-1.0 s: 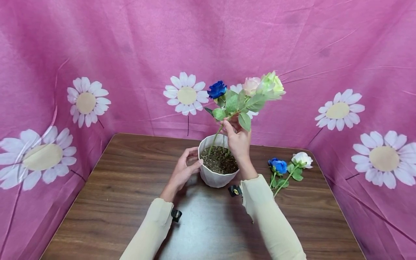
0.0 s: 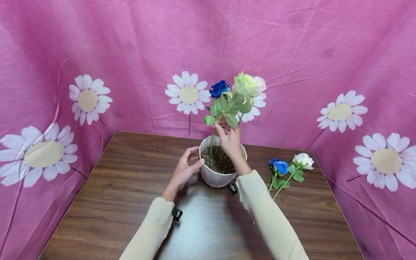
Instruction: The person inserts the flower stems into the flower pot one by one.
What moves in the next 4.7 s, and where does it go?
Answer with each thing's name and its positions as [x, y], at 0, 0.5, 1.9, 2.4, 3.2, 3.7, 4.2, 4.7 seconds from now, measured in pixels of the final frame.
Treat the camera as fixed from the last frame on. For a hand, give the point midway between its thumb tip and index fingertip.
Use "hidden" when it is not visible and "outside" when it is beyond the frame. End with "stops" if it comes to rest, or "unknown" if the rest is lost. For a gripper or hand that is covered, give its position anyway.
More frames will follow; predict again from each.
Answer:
right hand: [220, 123] [219, 126] [218, 128] [222, 128] [231, 130] [254, 137] [277, 150] [297, 163]

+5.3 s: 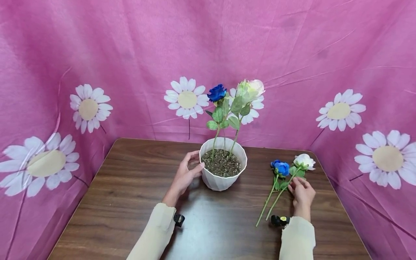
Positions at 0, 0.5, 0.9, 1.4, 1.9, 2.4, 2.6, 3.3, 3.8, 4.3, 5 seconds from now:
white rose with leafy stem: [292, 178] [292, 175] [294, 175] [307, 163] [316, 156] [315, 155] [314, 153] [314, 149] [316, 145] [317, 141] [316, 128]
right hand: [301, 178] [298, 181] [299, 177] [308, 169] [316, 164] [316, 161] [314, 160] [310, 152] [311, 148] [312, 144] [306, 129]

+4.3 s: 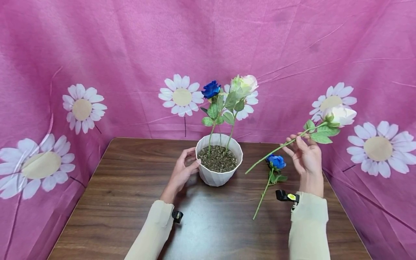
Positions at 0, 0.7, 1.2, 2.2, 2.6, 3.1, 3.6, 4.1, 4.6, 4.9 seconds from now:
white rose with leafy stem: [304, 133] [303, 120] [286, 114] [258, 115] [253, 113] [248, 114] [245, 117] [241, 117] [240, 118] [237, 116]
right hand: [305, 137] [298, 123] [277, 121] [251, 122] [246, 122] [242, 125] [240, 129] [238, 130] stops

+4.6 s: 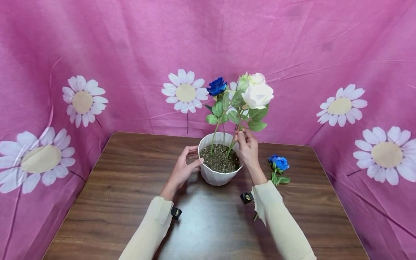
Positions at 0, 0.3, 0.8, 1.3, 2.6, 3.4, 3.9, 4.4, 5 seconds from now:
light blue rose with stem: [274, 176] [274, 176] [274, 176] [274, 176] [275, 182] [274, 181] [277, 176] [289, 166] [301, 159]
right hand: [242, 132] [241, 132] [243, 130] [263, 139] [280, 174] [275, 186] [278, 179] [290, 167] [301, 157]

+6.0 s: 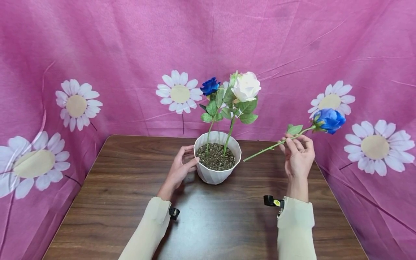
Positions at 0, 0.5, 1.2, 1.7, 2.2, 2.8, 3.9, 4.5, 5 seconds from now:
light blue rose with stem: [296, 136] [290, 131] [272, 128] [257, 132] [248, 132] [232, 133] [201, 131] stops
right hand: [299, 138] [291, 132] [269, 132] [255, 136] [244, 137] [229, 139] [205, 138] stops

